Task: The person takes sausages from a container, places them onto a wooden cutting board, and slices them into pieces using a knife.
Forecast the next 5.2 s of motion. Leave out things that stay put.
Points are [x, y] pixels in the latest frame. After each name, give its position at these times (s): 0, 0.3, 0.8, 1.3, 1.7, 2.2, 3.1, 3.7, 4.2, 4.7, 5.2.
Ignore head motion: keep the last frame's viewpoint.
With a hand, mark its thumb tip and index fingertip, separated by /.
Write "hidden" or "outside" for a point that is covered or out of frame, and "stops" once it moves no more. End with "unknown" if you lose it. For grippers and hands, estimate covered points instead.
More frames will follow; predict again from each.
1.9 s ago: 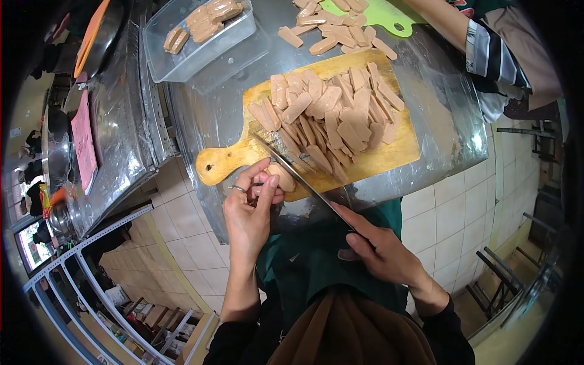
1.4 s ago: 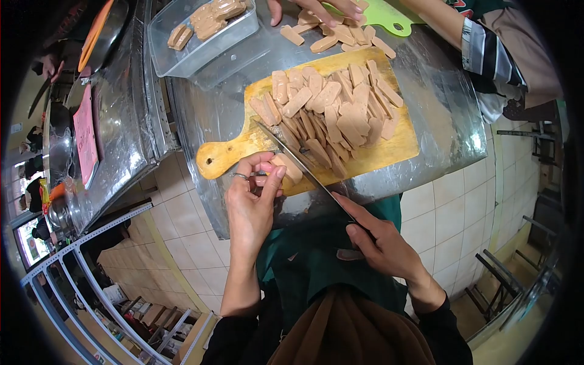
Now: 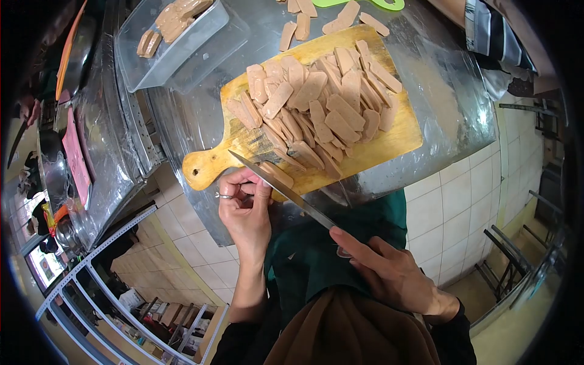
kitchen knife with black handle: [312, 212] [311, 212] [305, 207] [293, 195] [279, 183] [271, 174] [296, 201] [283, 198] [277, 185] [269, 175] [279, 153]
right hand: [360, 268]/[338, 232] [360, 270]/[334, 230] [350, 278]/[329, 223] [343, 266]/[317, 210] [338, 243]/[305, 195] [332, 232]/[298, 192] [346, 262]/[321, 220] [342, 254]/[306, 210] [326, 242]/[300, 191] [322, 229]/[296, 188] [320, 206]/[300, 163]

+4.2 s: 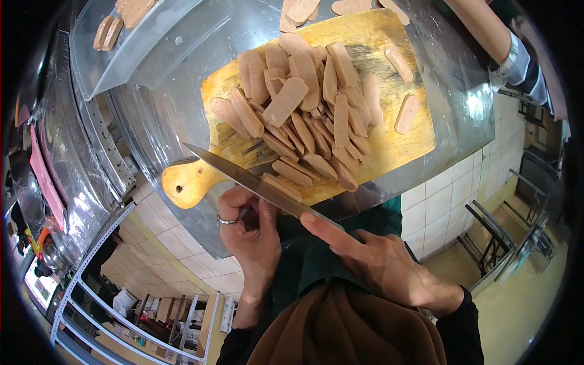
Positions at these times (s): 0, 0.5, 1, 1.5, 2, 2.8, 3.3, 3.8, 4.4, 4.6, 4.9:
kitchen knife with black handle: [283, 201] [269, 185] [283, 163] [301, 211] [298, 210] [281, 196] [274, 186] [269, 178] [269, 173] [268, 174] [292, 177]
left hand: [268, 194]/[256, 191] [268, 192]/[257, 185] [266, 192]/[257, 181] [265, 191]/[256, 180] [263, 194]/[254, 186] [269, 191]/[255, 186] [270, 189]/[257, 182] stops
right hand: [340, 257]/[314, 211] [333, 241]/[303, 200] [334, 222]/[310, 176] [351, 267]/[333, 228] [349, 269]/[328, 229] [336, 253]/[313, 208] [326, 245]/[302, 199] [321, 238]/[298, 195] [317, 230]/[298, 182] [307, 210]/[285, 157] [333, 218]/[312, 166]

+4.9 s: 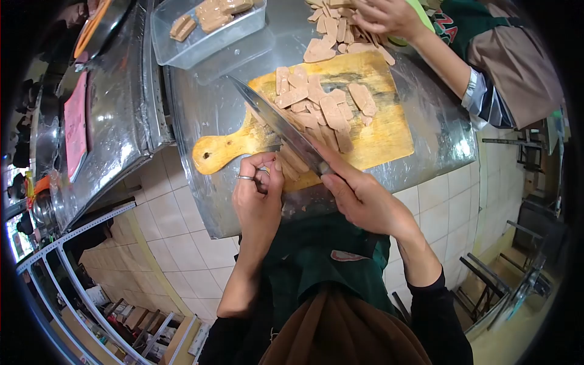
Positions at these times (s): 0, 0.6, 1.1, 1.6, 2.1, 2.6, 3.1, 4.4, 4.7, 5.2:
kitchen knife with black handle: [299, 144] [306, 179] [299, 173] [340, 168] [371, 157] [364, 161] [360, 166] [334, 182] [332, 180] [320, 190]
short pinkish sausage piece: [287, 167] [287, 167] [290, 166] [293, 158] [293, 145] hidden hidden hidden hidden hidden
short pinkish sausage piece: [179, 26] [179, 26] [179, 26] [179, 26] [179, 26] [185, 26] [184, 25] [292, 161] [294, 159] [278, 176]
left hand: [276, 164]/[271, 159] [278, 162]/[271, 157] [279, 162]/[272, 155] [282, 155]/[274, 148] [296, 136]/[285, 130] [183, 24]/[180, 11] [186, 25]/[182, 17] [290, 162]/[267, 148] [283, 167]/[272, 164] [278, 173]/[266, 177]
right hand: [325, 183]/[314, 139] [337, 237]/[326, 194] [337, 225]/[320, 183] [371, 207]/[356, 169] [395, 203]/[387, 164] [389, 213]/[384, 170] [381, 214]/[376, 172] [363, 235]/[355, 188] [359, 236]/[351, 191] [352, 240]/[343, 198]

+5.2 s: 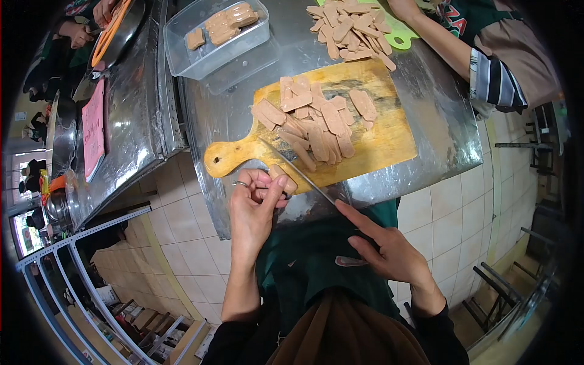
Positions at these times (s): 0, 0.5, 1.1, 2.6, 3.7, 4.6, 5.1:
kitchen knife with black handle: [321, 193] [332, 178] [320, 208] [295, 193] [296, 158] [306, 199] [293, 184]
left hand: [282, 176]/[271, 180] [284, 172]/[275, 175] [280, 175]/[275, 175] [281, 179]/[271, 174] [283, 176]/[279, 170] [280, 178]/[276, 171] [282, 178]/[274, 174]
right hand: [352, 241]/[343, 200] [360, 230]/[352, 187] [359, 264]/[344, 223] [339, 243]/[316, 199] [328, 199]/[315, 159] [347, 254]/[326, 216] [334, 237]/[313, 190]

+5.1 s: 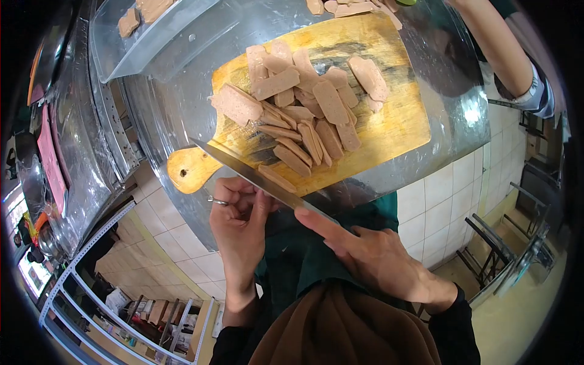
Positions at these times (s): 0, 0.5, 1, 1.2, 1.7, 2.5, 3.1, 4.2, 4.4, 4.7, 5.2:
kitchen knife with black handle: [280, 194] [269, 183] [268, 173] [280, 175] [270, 168] [309, 199] [319, 206] [315, 201] stops
short pinkish sausage piece: [276, 180] [276, 179] [284, 191] [293, 191] [294, 189] [298, 194] [302, 193] [298, 187] stops
left hand: [265, 188]/[253, 183] [266, 187]/[255, 182] [273, 187]/[263, 177] [287, 191]/[277, 183] stops
right hand: [336, 249]/[308, 206] [325, 238]/[298, 192] [322, 228]/[297, 183] [326, 227]/[309, 181] [323, 219]/[300, 174] [356, 246]/[338, 204] [361, 256]/[348, 217] [361, 256]/[347, 209] [356, 258]/[345, 211] stops

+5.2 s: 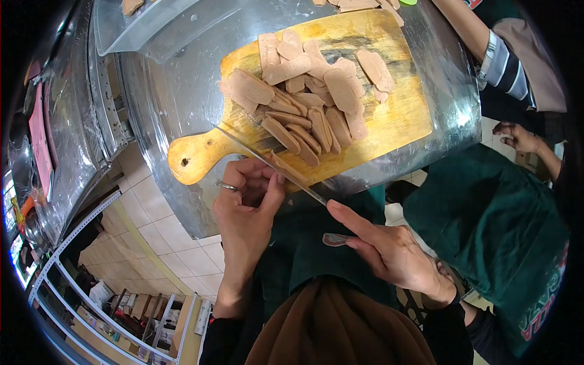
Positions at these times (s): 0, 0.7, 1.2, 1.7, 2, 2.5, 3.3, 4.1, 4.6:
kitchen knife with black handle: [305, 188] [305, 185] [303, 182] [325, 167] [321, 178] [316, 179] [304, 183] [306, 174] [310, 172]
short pinkish sausage piece: [288, 170] [289, 169] [290, 167] [288, 164] [289, 170] [286, 171] [277, 172] [278, 172] [272, 161]
left hand: [279, 175]/[267, 164] [279, 173]/[267, 164] [282, 173]/[267, 161] [293, 180]/[272, 153] [295, 184]/[276, 154] [298, 186]/[276, 155] [276, 180]/[258, 156] [275, 179]/[264, 161] [267, 179]/[260, 178]
right hand: [350, 246]/[335, 200] [356, 243]/[336, 206] [350, 244]/[332, 201] [357, 227]/[346, 180] [355, 233]/[344, 191] [348, 227]/[338, 182] [340, 235]/[324, 191] [345, 226]/[332, 185] [343, 227]/[337, 182]

